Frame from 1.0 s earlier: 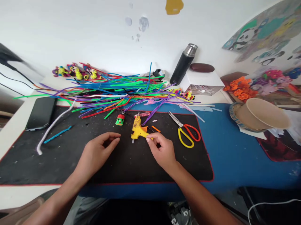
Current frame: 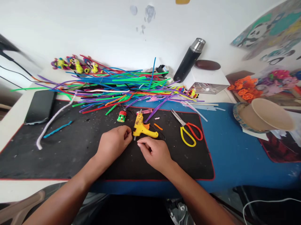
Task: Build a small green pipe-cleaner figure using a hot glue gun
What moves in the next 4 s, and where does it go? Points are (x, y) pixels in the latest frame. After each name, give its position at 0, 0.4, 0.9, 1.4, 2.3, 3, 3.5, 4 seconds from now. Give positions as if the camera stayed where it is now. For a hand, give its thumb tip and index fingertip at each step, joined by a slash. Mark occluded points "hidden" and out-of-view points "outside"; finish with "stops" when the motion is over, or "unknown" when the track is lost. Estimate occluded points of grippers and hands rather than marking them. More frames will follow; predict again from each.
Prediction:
tiny black pipe-cleaner piece: hidden hidden (133, 137) hidden hidden hidden (145, 120) (154, 98)
left hand: (128, 134)/(128, 135) (129, 133)/(127, 136) (135, 138)/(132, 142) (131, 136)/(130, 137) (133, 136)/(134, 138) (133, 140)/(136, 140) (146, 120)/(142, 123) (156, 94)/(151, 99)
right hand: (140, 143)/(136, 144) (139, 143)/(136, 144) (136, 138)/(134, 139) (142, 134)/(142, 138) (143, 131)/(143, 134) (143, 135)/(142, 138) (148, 123)/(147, 127) (156, 96)/(153, 103)

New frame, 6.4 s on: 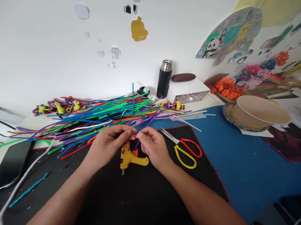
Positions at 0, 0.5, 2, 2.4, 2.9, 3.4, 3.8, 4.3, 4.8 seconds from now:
left hand: (137, 131)/(136, 135) (133, 135)/(134, 135) (127, 130)/(124, 133) (124, 127)/(119, 135) (123, 126)/(126, 118) (139, 140)/(142, 140) (157, 143)/(159, 143) (158, 143)/(161, 144) (144, 133)/(137, 134)
right hand: (136, 133)/(139, 139) (134, 136)/(138, 142) (135, 138)/(137, 143) (143, 127)/(147, 133) (162, 140)/(163, 144) (162, 138)/(162, 141) (165, 135)/(165, 138) (172, 139)/(171, 143) (158, 135)/(157, 140)

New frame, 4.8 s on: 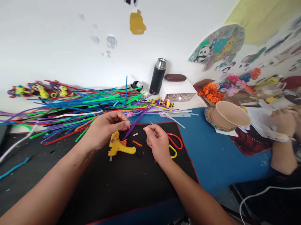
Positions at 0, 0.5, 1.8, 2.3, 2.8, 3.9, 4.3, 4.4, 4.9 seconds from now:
tiny black pipe-cleaner piece: hidden (112, 123) hidden hidden hidden (116, 127) stops
left hand: (133, 123)/(127, 124) (112, 120)/(109, 122) (136, 157)/(125, 155) unknown
right hand: (145, 127)/(145, 132) (112, 119)/(116, 126) (122, 122)/(125, 126) (119, 124)/(123, 129) (119, 125)/(121, 130) (116, 127)/(120, 132) (116, 128)/(118, 133) (116, 126)/(118, 132) (117, 123)/(119, 130)

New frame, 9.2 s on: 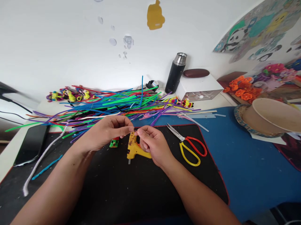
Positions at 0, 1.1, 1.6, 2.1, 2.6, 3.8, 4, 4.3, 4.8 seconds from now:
scissors with red and yellow handles: (186, 144) (186, 144) (184, 147) (183, 145) (187, 152) (134, 160) (128, 159) (131, 156) (133, 154)
tiny black pipe-cleaner piece: (135, 129) (130, 122) (130, 122) (130, 121) (131, 121) (124, 114) (127, 115) (130, 118) (132, 121)
left hand: (138, 130)/(130, 133) (133, 122)/(127, 125) (134, 122)/(129, 126) (134, 123)/(130, 126) (133, 123)/(129, 127) (124, 112)/(122, 118) (127, 114)/(124, 120) (130, 117)/(127, 123) (132, 120)/(128, 124)
right hand: (137, 128)/(136, 136) (162, 141)/(161, 141) (186, 151)/(185, 141) (188, 149)/(185, 141) (183, 149)/(185, 144) (136, 148)/(133, 147) (126, 145)/(129, 145) (126, 142)/(130, 143) (125, 142)/(132, 146)

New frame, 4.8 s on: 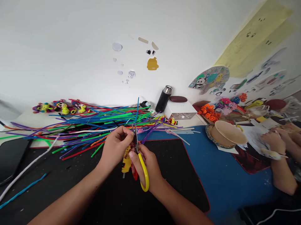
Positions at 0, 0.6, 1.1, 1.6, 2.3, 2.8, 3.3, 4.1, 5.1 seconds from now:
scissors with red and yellow handles: (139, 159) (142, 158) (142, 157) (143, 158) (144, 160) (145, 162) (158, 157) (175, 161) (175, 161)
tiny black pipe-cleaner piece: (134, 134) (135, 135) (136, 136) (136, 138) (138, 139) (139, 141) (142, 143) (144, 150) (146, 153)
left hand: (135, 133)/(131, 137) (136, 134)/(132, 137) (136, 134)/(131, 138) (137, 136)/(132, 138) (139, 137)/(135, 141) (139, 140)/(136, 142) (142, 140)/(138, 143) (147, 151)/(142, 155) (148, 154)/(147, 153)
right hand: (128, 152)/(131, 157) (128, 153)/(133, 157) (130, 152)/(132, 156) (129, 153)/(132, 156) (132, 154)/(134, 158) (135, 155)/(137, 161) (148, 150)/(151, 158) (156, 154)/(155, 156) (147, 152)/(147, 158)

